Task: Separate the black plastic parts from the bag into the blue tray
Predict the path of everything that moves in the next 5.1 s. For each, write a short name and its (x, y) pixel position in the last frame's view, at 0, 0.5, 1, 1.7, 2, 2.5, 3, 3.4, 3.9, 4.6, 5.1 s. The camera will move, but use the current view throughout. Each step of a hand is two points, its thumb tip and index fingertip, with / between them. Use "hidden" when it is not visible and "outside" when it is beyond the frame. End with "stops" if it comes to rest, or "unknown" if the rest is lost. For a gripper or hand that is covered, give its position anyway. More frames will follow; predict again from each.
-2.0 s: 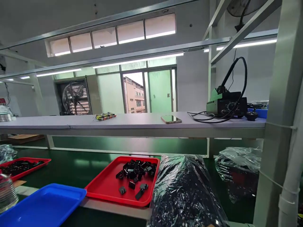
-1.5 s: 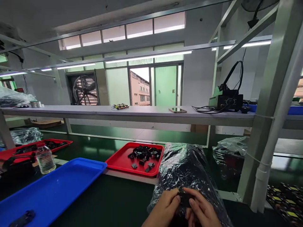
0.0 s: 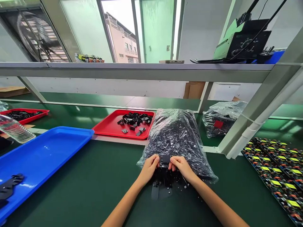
bunch of black plastic parts: (164, 161) (162, 160) (143, 156) (162, 169) (157, 164) (156, 163) (160, 166) (163, 168) (164, 170) (160, 169) (164, 171)
left hand: (160, 157)/(158, 166) (161, 161)/(159, 165) (146, 157)/(144, 157) (158, 159)/(167, 155) (152, 156)/(161, 149) (149, 154)/(159, 148) (153, 158)/(163, 153) (154, 158)/(163, 152) (157, 160)/(164, 154) (154, 158)/(162, 152) (158, 160)/(167, 157)
right hand: (169, 158)/(170, 170) (167, 163)/(168, 172) (156, 193)/(157, 188) (171, 165)/(168, 163) (175, 186)/(176, 188) (167, 200)/(168, 198) (174, 172)/(166, 168) (175, 162)/(172, 160) (176, 162)/(172, 163) (180, 184)/(183, 188) (174, 174)/(174, 175)

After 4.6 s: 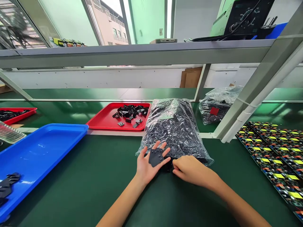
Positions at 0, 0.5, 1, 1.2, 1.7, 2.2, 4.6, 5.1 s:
bunch of black plastic parts: (157, 157) (161, 159) (158, 157) (157, 156) (161, 160) (165, 163) hidden hidden
left hand: (150, 147)/(158, 141) (155, 149)/(164, 145) (151, 147)/(160, 142) (149, 146)/(158, 141) (154, 148)/(165, 145) (157, 151)/(168, 148) (160, 158)/(165, 155) (164, 154)/(174, 151)
right hand: (177, 168)/(180, 172) (170, 160)/(171, 161) (193, 172)/(195, 172) (194, 185)/(194, 178) (178, 158)/(168, 146) (179, 162)/(174, 156) unknown

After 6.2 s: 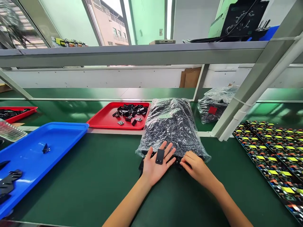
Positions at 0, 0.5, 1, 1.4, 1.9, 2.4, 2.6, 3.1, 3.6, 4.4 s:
handful of black plastic parts: (160, 156) (166, 160) (160, 157) (156, 154) (157, 154) (163, 160) (163, 161) (167, 162) (159, 155) (170, 168)
left hand: (153, 147)/(166, 141) (157, 150)/(171, 146) (151, 146)/(163, 140) (147, 144)/(158, 137) (154, 147)/(161, 143) (158, 149)/(167, 146) (159, 149)/(169, 148) (161, 151)/(173, 149) (151, 146)/(162, 141) (166, 153)/(179, 155)
right hand: (182, 162)/(183, 166) (176, 171)/(168, 171) (183, 165)/(183, 165) (187, 170)/(188, 169) (190, 167)/(189, 169) (187, 161)/(188, 165) (185, 163)/(183, 167) (183, 167)/(178, 165) (199, 166)/(199, 162) (187, 161)/(186, 163)

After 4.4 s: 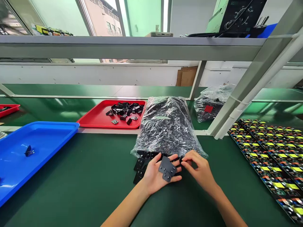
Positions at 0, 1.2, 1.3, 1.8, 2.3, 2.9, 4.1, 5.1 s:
handful of black plastic parts: (167, 168) (158, 157) (157, 156) (168, 167) (163, 160) (158, 157) (168, 162) (161, 157)
left hand: (163, 153)/(176, 155) (152, 150)/(160, 143) (151, 150)/(159, 143) (162, 155)/(174, 154) (157, 151)/(168, 148) (152, 150)/(162, 144) (166, 161)/(168, 147) (157, 154)/(161, 142)
right hand: (184, 161)/(183, 163) (194, 161)/(189, 158) (192, 160)/(188, 158) (181, 159)/(177, 154) (185, 158)/(185, 161) (187, 161)/(185, 161) (181, 161)/(179, 156) (188, 164)/(187, 168)

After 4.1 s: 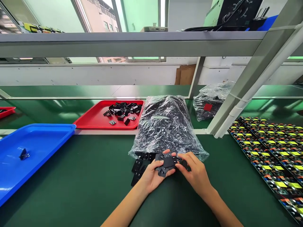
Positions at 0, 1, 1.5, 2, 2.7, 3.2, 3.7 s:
handful of black plastic parts: (166, 163) (159, 158) (159, 159) (167, 170) (160, 161) (149, 156) (142, 152)
left hand: (164, 162)/(166, 148) (154, 155)/(158, 143) (156, 155)/(160, 145) (166, 162)/(172, 156) (155, 153)/(160, 148) (147, 149)/(150, 147) (136, 145)/(142, 143)
right hand: (179, 163)/(178, 156) (187, 165)/(186, 169) (185, 166)/(181, 166) (176, 171)/(171, 171) (185, 164)/(181, 164) outside/(150, 226) (169, 157)/(170, 158)

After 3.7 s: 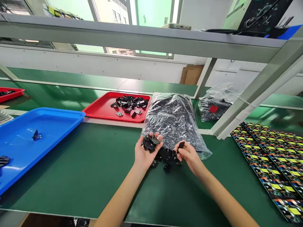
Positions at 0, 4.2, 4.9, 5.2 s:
blue plastic tray: (30, 141) (19, 183) (54, 161) (54, 161)
handful of black plastic parts: (150, 143) (32, 183) stops
flat black plastic part: hidden hidden (144, 172) (160, 175)
flat black plastic part: hidden hidden (180, 182) (182, 176)
left hand: (145, 136)/(151, 135) (82, 175)/(77, 166) (148, 174)/(149, 164) (162, 173)/(162, 167)
right hand: (176, 150)/(176, 151) outside (185, 179)/(188, 192) (185, 179)/(183, 182)

